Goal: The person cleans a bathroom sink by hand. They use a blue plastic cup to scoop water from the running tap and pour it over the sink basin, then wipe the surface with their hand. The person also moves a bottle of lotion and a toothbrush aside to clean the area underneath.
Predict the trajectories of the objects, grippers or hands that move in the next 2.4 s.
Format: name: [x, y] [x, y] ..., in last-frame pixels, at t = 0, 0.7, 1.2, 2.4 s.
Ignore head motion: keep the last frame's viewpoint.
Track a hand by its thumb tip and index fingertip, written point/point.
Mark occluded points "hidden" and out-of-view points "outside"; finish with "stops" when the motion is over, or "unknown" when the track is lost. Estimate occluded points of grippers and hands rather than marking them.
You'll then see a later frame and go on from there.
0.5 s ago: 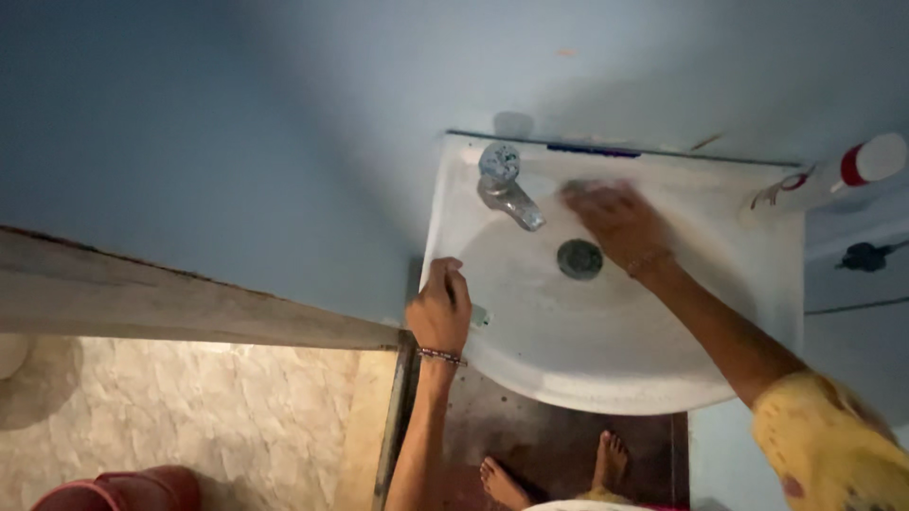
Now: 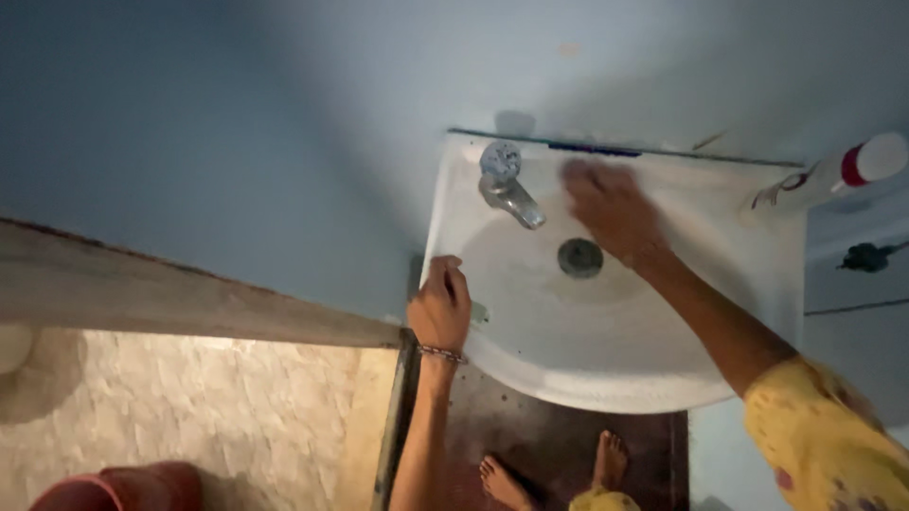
small dark scrub pad: [582, 175] [649, 155] [652, 163] [633, 170]
right hand: [578, 207]/[575, 174] [597, 200]/[621, 167] [613, 218]/[633, 166] [615, 210]/[632, 165]

